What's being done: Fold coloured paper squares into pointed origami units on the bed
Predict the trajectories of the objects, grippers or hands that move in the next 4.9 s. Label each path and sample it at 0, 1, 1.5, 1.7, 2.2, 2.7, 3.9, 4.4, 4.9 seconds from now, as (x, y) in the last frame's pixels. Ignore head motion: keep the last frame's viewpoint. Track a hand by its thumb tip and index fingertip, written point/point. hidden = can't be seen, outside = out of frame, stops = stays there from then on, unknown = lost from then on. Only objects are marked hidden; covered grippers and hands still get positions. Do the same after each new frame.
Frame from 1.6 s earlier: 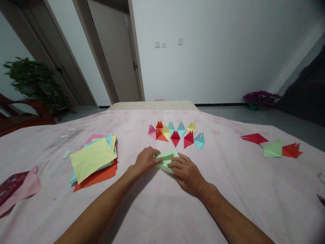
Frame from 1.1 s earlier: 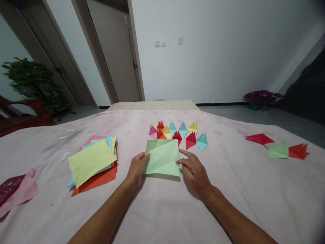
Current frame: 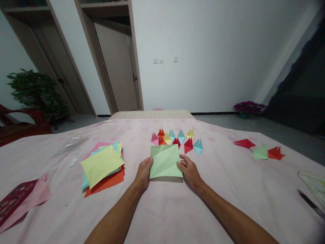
light green paper square: (166, 161) (163, 166) (163, 166) (159, 169) (158, 174) (155, 165) (157, 165) (169, 168) (167, 177)
left hand: (155, 159)/(157, 159) (159, 167)/(159, 161) (149, 162)/(152, 159) (145, 162)/(151, 161) (149, 183)/(155, 176) (145, 169)/(146, 164) (147, 177)/(147, 165) (159, 169)/(158, 167) (165, 176)/(160, 170)
right hand: (177, 163)/(177, 157) (171, 170)/(170, 165) (173, 154)/(174, 148) (174, 165)/(169, 156) (171, 177)/(162, 171) (165, 164)/(163, 161) (169, 168)/(168, 163) (178, 157)/(178, 150) (174, 167)/(176, 157)

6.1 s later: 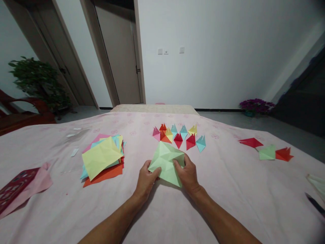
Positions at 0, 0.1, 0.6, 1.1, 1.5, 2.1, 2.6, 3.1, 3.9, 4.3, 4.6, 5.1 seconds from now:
light green paper square: (167, 162) (167, 160) (165, 168) (163, 170) (164, 168) (160, 165) (158, 161) (171, 156) (155, 153) (153, 151) (156, 153) (164, 159)
left hand: (161, 167)/(158, 164) (162, 168)/(159, 164) (159, 162)/(159, 161) (160, 164)/(158, 159) (162, 166)/(159, 159) (163, 165)/(161, 161) (162, 161)/(160, 157) (165, 159)/(165, 161) (154, 154)/(152, 153) (150, 151)/(149, 150) (152, 153)/(150, 152) (158, 157)/(157, 157)
right hand: (175, 160)/(177, 153) (174, 159)/(177, 155) (170, 162)/(173, 155) (169, 164)/(169, 161) (172, 162)/(169, 156) (169, 171)/(163, 161) (164, 171)/(162, 159) (179, 152)/(175, 151) (162, 169)/(165, 162) (168, 164)/(167, 166) (167, 163)/(169, 166) (170, 158)/(171, 156)

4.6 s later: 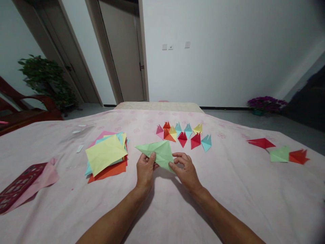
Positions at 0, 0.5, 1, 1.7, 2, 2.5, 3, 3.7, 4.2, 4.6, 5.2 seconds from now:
light green paper square: (159, 152) (168, 158) (163, 152) (157, 149) (156, 154) (156, 157) (157, 158) (161, 150) (162, 151) (167, 159) (162, 156)
left hand: (156, 153)/(154, 151) (162, 156)/(161, 156) (148, 148)/(146, 142) (149, 145)/(146, 140) (151, 154)/(149, 144) (149, 156)/(153, 150) (153, 152)/(152, 155) (157, 153)/(157, 145) (163, 159)/(160, 148) (161, 159)/(163, 157) (161, 156)/(162, 158)
right hand: (171, 163)/(173, 166) (174, 158)/(175, 155) (176, 150)/(175, 151) (172, 155)/(170, 153) (172, 156)/(168, 155) (168, 159)/(163, 154) (168, 157)/(165, 154) (173, 152)/(170, 149) (171, 152)/(168, 150) (170, 151)/(170, 151) (174, 149)/(170, 144)

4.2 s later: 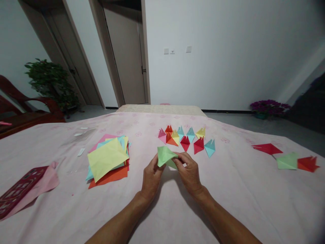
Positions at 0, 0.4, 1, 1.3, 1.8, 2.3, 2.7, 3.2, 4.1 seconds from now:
light green paper square: (166, 156) (170, 165) (165, 162) (161, 161) (162, 160) (165, 160) (163, 158) (166, 156) (170, 156)
left hand: (166, 164)/(163, 154) (164, 165)/(166, 163) (165, 162)/(165, 163) (162, 161)/(162, 161) stops
right hand: (175, 158)/(172, 156) (174, 156)/(173, 156) (178, 154)/(173, 149) (180, 166)/(170, 157) (172, 168)/(166, 160) (170, 169)/(166, 163) (170, 170)/(166, 168) (166, 165)/(167, 163) (170, 163)/(171, 161)

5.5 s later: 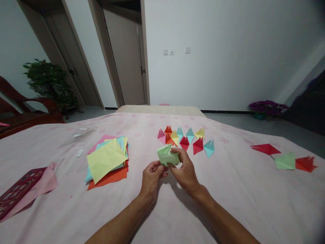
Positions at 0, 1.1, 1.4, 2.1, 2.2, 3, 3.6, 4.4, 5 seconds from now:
light green paper square: (167, 155) (164, 162) (164, 162) (161, 157) (161, 157) (164, 155) (164, 155) (163, 158) (164, 158)
left hand: (166, 165)/(164, 163) (158, 159)/(160, 165) (158, 157)/(160, 161) (158, 160)/(158, 161) (158, 159)/(157, 160) (162, 161)/(162, 160) (163, 161)/(163, 159) (162, 161)/(164, 161) (165, 164)/(164, 161)
right hand: (171, 163)/(172, 151) (168, 160)/(168, 166) (169, 159)/(169, 166) (176, 156)/(175, 148) (173, 157)/(176, 148) (175, 159)/(173, 153) (174, 163)/(169, 161) (173, 164)/(166, 156) (174, 163)/(171, 164)

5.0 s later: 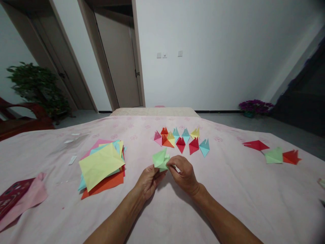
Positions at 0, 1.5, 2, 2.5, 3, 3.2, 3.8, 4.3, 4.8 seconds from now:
left hand: (162, 166)/(162, 163) (163, 166)/(163, 163) (163, 166)/(159, 159) (165, 167)/(160, 160) (159, 162)/(159, 162) (159, 162)/(159, 161) (157, 161)/(157, 160) (156, 160)/(156, 158) (156, 161)/(155, 158)
right hand: (171, 164)/(168, 166) (166, 163)/(168, 162) (168, 162)/(173, 152) (168, 162)/(172, 151) (169, 166)/(168, 161) (169, 166)/(167, 162) (167, 165)/(168, 162) (168, 165)/(167, 162) (169, 165)/(166, 159)

